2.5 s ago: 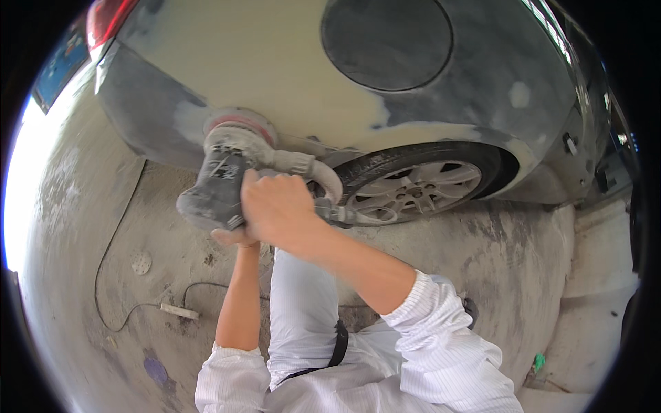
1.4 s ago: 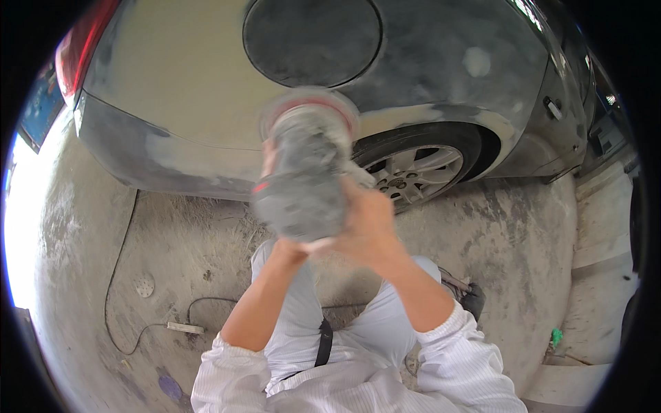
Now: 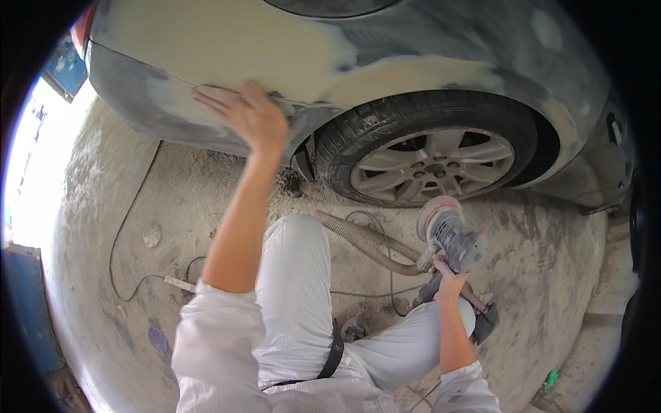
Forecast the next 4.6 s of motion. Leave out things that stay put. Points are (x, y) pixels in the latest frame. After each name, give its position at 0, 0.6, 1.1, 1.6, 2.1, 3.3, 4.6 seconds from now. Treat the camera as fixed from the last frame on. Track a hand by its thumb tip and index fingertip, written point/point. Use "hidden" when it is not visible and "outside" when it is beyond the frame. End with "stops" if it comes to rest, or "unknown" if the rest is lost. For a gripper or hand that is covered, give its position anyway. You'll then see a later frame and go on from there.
grey orbital sander with red-rimmed pad and hose: (451, 233) (437, 232) (430, 227) (420, 228) (408, 226) (380, 211) (307, 210)
left hand: (263, 78)/(208, 85) outside/(115, 35) (128, 12)/(98, 46) (130, 67)/(123, 92) (243, 97)/(212, 116) (334, 129)/(272, 108) (194, 140)/(174, 138)
right hand: (437, 258)/(444, 252) (425, 256)/(435, 249) (422, 250)/(430, 244) (415, 252)/(421, 246) (407, 252)/(410, 247) (377, 248)/(379, 242) (293, 251)/(306, 235)

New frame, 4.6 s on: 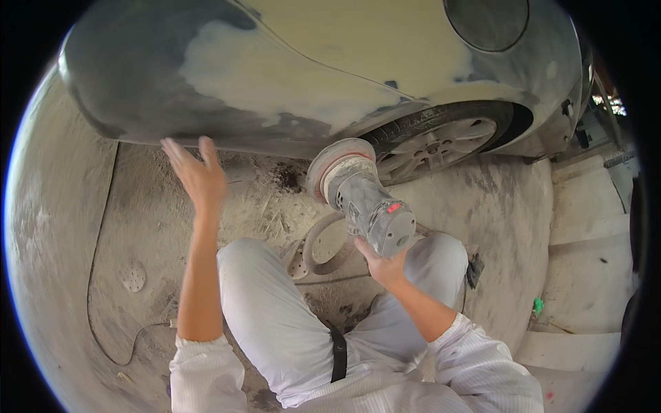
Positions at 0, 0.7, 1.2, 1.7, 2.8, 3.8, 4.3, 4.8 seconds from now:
grey orbital sander with red-rimmed pad and hose: (362, 198) (270, 138) (217, 117) (156, 102) (192, 162) hidden hidden hidden
left hand: (207, 136)/(168, 139) (294, 185)/(240, 149) (223, 170)/(186, 143) (134, 161)/(128, 140) (171, 204)/(171, 188) unknown
right hand: (355, 242)/(366, 223) (270, 195)/(289, 160) (238, 193)/(250, 151) (193, 183)/(205, 139) (222, 207)/(224, 179) unknown

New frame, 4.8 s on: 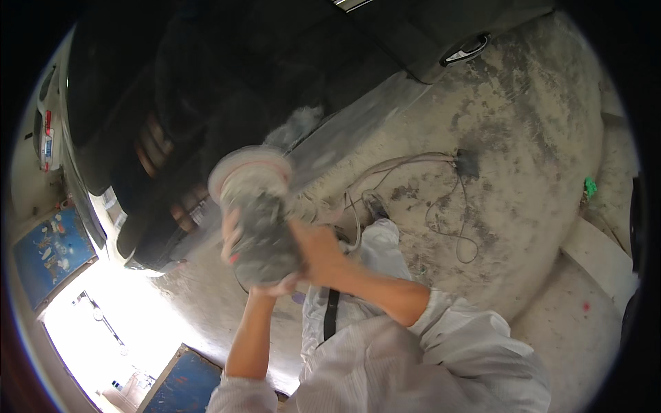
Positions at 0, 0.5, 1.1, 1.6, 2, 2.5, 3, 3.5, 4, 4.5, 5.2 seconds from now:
grey orbital sander with red-rimmed pad and hose: (258, 217) (247, 226) (332, 175) (332, 168) (361, 148) (401, 130) (324, 170) (334, 132) (351, 89) (218, 205) (180, 246)
left hand: (306, 279)/(247, 227) (285, 288)/(242, 232) (369, 241)/(337, 178) (365, 229)/(340, 159) (402, 211)/(392, 129) (427, 193)/(422, 124) (378, 240)/(343, 150) (394, 206)/(338, 94) (409, 162)/(349, 65) (232, 257)/(219, 195) (212, 299)/(174, 241)
right hand: (288, 259)/(289, 224) (262, 267)/(277, 210) (314, 222)/(347, 163) (325, 224)/(345, 173) (350, 198)/(380, 139) (374, 188)/(386, 150) (325, 222)/(344, 154) (337, 185)/(359, 120) (352, 163)/(371, 99) (271, 248)/(253, 172) (226, 287)/(212, 216)

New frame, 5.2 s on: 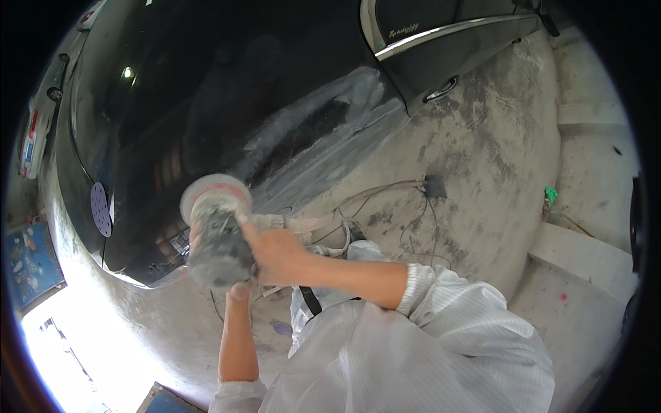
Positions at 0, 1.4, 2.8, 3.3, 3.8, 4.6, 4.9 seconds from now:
grey orbital sander with red-rimmed pad and hose: (219, 231) (313, 182) (252, 227) (272, 216) (206, 266) (188, 267) (182, 273)
left hand: (256, 278)/(215, 224) (356, 226)/(311, 165) (288, 269)/(237, 226) (312, 257)/(256, 220) (219, 309)/(199, 273) (207, 306)/(174, 278) (197, 311)/(164, 281)
right hand: (257, 277)/(251, 207) (328, 224)/(334, 172) (281, 265)/(278, 201) (292, 251)/(289, 195) (259, 278)/(234, 249) (229, 282)/(202, 254) (214, 286)/(194, 259)

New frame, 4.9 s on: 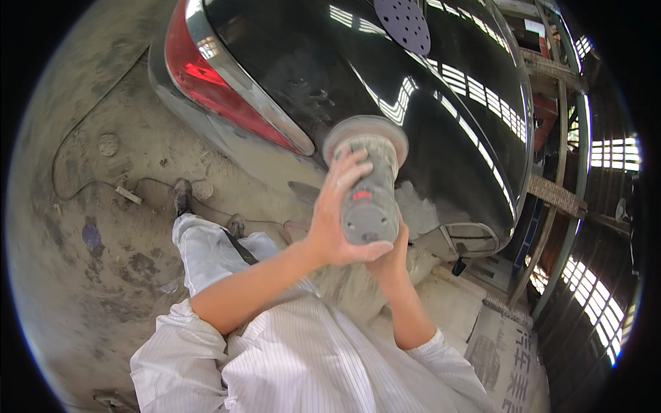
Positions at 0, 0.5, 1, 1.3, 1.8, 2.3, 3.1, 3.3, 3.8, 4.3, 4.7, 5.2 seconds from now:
grey orbital sander with red-rimmed pad and hose: (368, 183) (380, 195) (395, 192) (368, 122) (410, 210) (383, 138) (355, 186) (361, 195) (351, 196) (386, 241) (370, 204) (419, 230)
left hand: (388, 248)/(370, 163) (401, 254)/(395, 177) (413, 250)/(420, 179) (387, 194)/(369, 113) (417, 260)/(432, 209) (398, 185)/(370, 96) (382, 252)/(356, 167) (378, 255)/(362, 182) (372, 266)/(382, 198) (387, 279)/(406, 242) (380, 262)/(382, 197) (414, 267)/(425, 226)
right hand: (351, 222)/(374, 188) (360, 230)/(378, 202) (372, 219)/(385, 196) (340, 190)/(367, 152) (384, 242)/(395, 218) (348, 208)/(360, 184) (326, 245)/(342, 217) (334, 247)/(348, 222) (311, 245)/(327, 221) (355, 260)/(360, 245) (328, 240)/(351, 223) (394, 248)/(413, 234)

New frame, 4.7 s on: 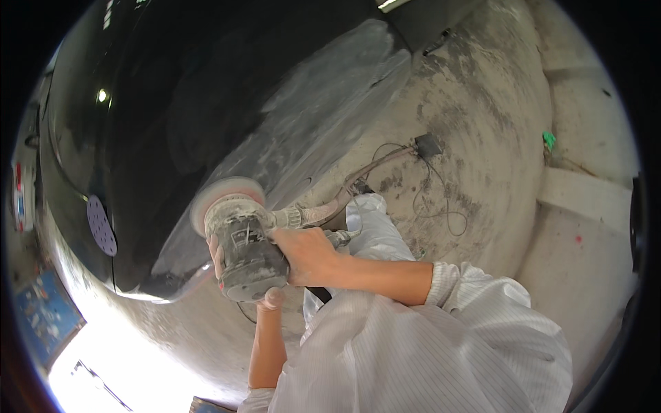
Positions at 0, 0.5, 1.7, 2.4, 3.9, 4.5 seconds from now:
grey orbital sander with red-rimmed pad and hose: (242, 242) (322, 123) (418, 89) (409, 116) (395, 117) (417, 53)
left hand: (286, 277)/(231, 234) (378, 168)/(318, 110) (450, 132)/(428, 81) (446, 163)/(442, 109) (422, 128)/(413, 105) (466, 89)/(428, 41)
right hand: (286, 265)/(279, 234) (341, 176)/(346, 113) (418, 128)/(419, 96) (411, 156)/(396, 122) (399, 170)/(398, 116) (424, 103)/(419, 63)

